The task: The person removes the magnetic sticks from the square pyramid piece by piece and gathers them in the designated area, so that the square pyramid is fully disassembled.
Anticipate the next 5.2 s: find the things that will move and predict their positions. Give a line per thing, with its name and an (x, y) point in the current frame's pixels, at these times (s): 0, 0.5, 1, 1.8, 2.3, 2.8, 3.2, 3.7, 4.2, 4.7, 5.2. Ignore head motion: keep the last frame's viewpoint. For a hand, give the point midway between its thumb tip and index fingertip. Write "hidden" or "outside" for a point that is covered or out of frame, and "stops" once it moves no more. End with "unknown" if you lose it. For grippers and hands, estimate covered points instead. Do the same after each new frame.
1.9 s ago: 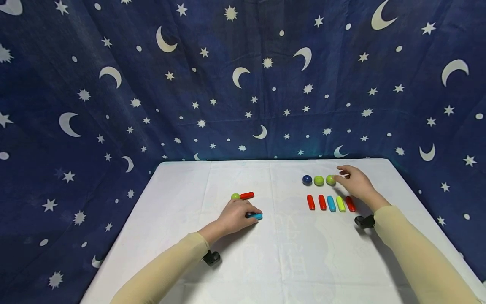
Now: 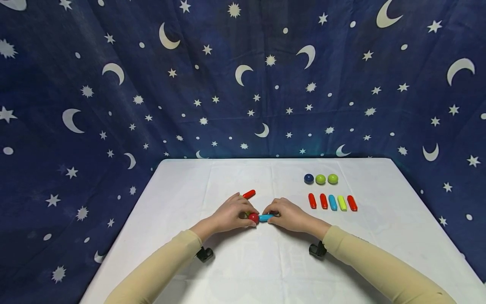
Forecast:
blue magnetic stick: (266, 218) (285, 202) (366, 192) (361, 202) stops
red magnetic ball: (254, 218) (254, 217) (255, 214) (256, 212) (263, 212) (262, 211) (262, 211) (262, 212) (285, 194) (347, 169) (346, 178)
red magnetic stick: (249, 194) (249, 195) (242, 194) (236, 194) stops
left hand: (258, 221) (258, 221) (260, 216) (253, 212) (259, 213) (259, 214) stops
right hand: (267, 220) (288, 205) (369, 192) (366, 198) (288, 206) (264, 214) (263, 214) (264, 215) (287, 195) (352, 169) (352, 179)

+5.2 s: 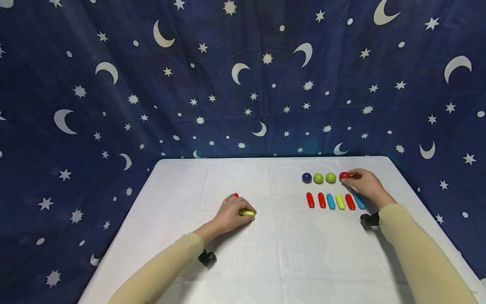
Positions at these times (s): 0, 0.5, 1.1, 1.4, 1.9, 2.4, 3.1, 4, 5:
yellow magnetic stick: (248, 213) (248, 213) (247, 213) (247, 212) (258, 208) (262, 216) (263, 217) (357, 182) (368, 200)
green magnetic ball: hidden hidden hidden (234, 211) (248, 213) stops
red magnetic stick: (236, 196) (236, 196) (235, 195) (237, 201) (240, 211) stops
left hand: (256, 217) (256, 217) (254, 212) (241, 213) (254, 215) stops
right hand: (350, 178) (350, 179) (355, 170) (346, 161) (275, 202) (264, 216) (263, 219) (358, 183) (372, 198)

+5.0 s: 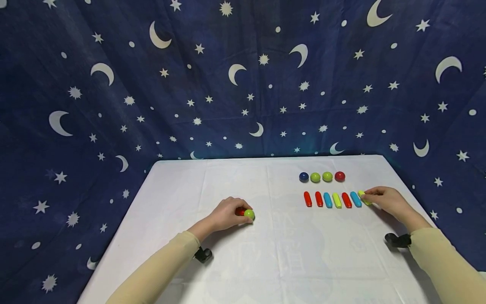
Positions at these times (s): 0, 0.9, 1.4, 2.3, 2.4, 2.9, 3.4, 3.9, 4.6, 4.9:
green magnetic ball: (249, 215) (251, 213) (257, 211) (257, 211) (257, 211) (258, 211) (280, 190) (352, 164) (353, 175) (352, 175)
right hand: (369, 196) (363, 178) (275, 207) (258, 212) (258, 212) (258, 213) (283, 191) (356, 164) (360, 176) (359, 177)

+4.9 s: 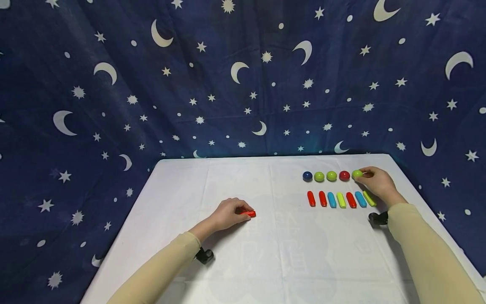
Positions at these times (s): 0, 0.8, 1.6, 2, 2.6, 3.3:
red magnetic stick: (250, 214) (249, 214) (250, 212) (259, 211) (294, 199) (301, 199)
left hand: (253, 216) (253, 217) (253, 215) (262, 212) (297, 202) (301, 199)
right hand: (364, 176) (364, 177) (373, 173) (360, 174) (340, 195) (327, 216)

